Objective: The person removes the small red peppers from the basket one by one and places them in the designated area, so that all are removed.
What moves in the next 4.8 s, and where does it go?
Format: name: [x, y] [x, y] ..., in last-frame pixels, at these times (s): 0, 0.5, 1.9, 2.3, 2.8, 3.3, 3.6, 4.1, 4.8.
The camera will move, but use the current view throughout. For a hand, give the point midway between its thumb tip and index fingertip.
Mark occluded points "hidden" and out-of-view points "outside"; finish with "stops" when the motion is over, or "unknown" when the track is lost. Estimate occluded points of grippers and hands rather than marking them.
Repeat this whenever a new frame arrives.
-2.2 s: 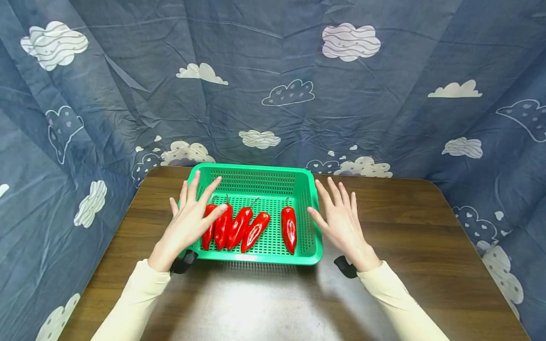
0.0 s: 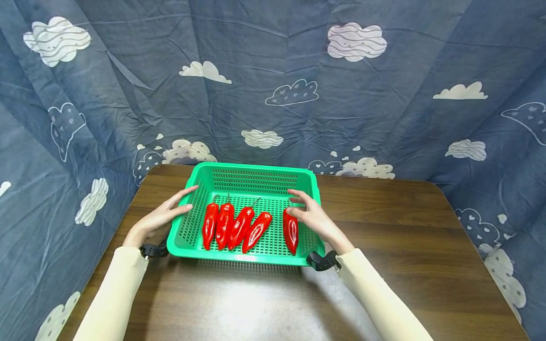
small red pepper: [291, 230] [291, 230] [280, 226] [279, 226] [278, 227] [277, 226] [277, 226] [276, 222] [278, 216]
right hand: [295, 200] [294, 200] [288, 204] [283, 207] [281, 214] [281, 215] [281, 216] [280, 210] [283, 204]

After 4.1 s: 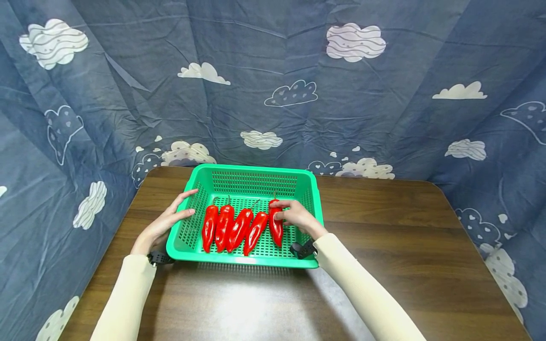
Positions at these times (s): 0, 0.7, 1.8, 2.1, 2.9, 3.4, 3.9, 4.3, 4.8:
small red pepper: [276, 224] [277, 218] [296, 210] [304, 209] [325, 208] [332, 211] [338, 218] [338, 222] [336, 225]
right hand: [280, 211] [282, 206] [303, 198] [311, 197] [332, 195] [339, 198] [344, 205] [344, 210] [342, 213]

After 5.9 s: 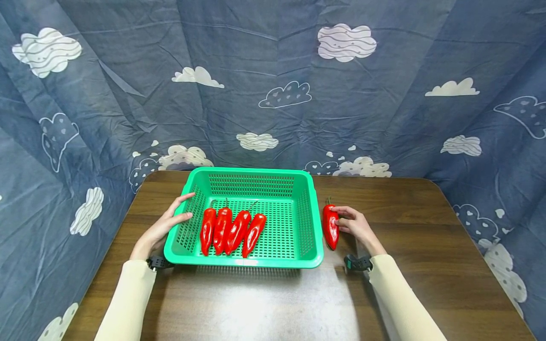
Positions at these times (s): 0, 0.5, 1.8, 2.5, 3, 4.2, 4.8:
right hand: [342, 215] [346, 208] [322, 195] [299, 197] [286, 200] [267, 212] [266, 217]

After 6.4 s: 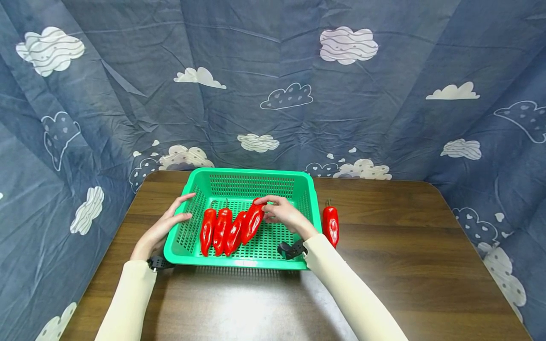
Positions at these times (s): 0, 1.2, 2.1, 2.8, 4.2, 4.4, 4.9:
small red pepper: [253, 222] [273, 211] [296, 209] [314, 209] [344, 222] [347, 224] [350, 227]
right hand: [267, 206] [281, 195] [303, 195] [321, 194] [350, 207] [353, 208] [356, 212]

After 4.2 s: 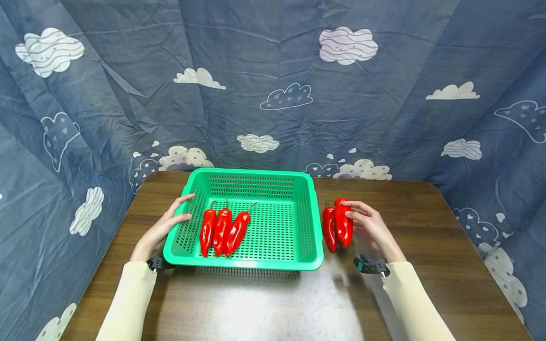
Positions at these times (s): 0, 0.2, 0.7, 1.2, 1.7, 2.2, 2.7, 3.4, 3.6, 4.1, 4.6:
right hand: [350, 207] [353, 209] [356, 213] [356, 214] [352, 215] [356, 213] [358, 209] [344, 202] [341, 199] [327, 196] [307, 195]

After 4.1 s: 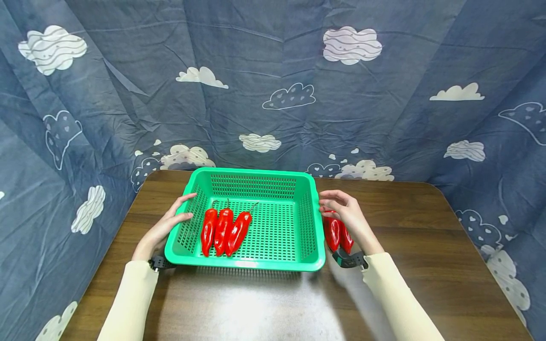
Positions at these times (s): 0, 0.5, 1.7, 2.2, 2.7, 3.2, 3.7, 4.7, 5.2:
right hand: [329, 197] [309, 196] [273, 206] [263, 211] [255, 217] [250, 220] stops

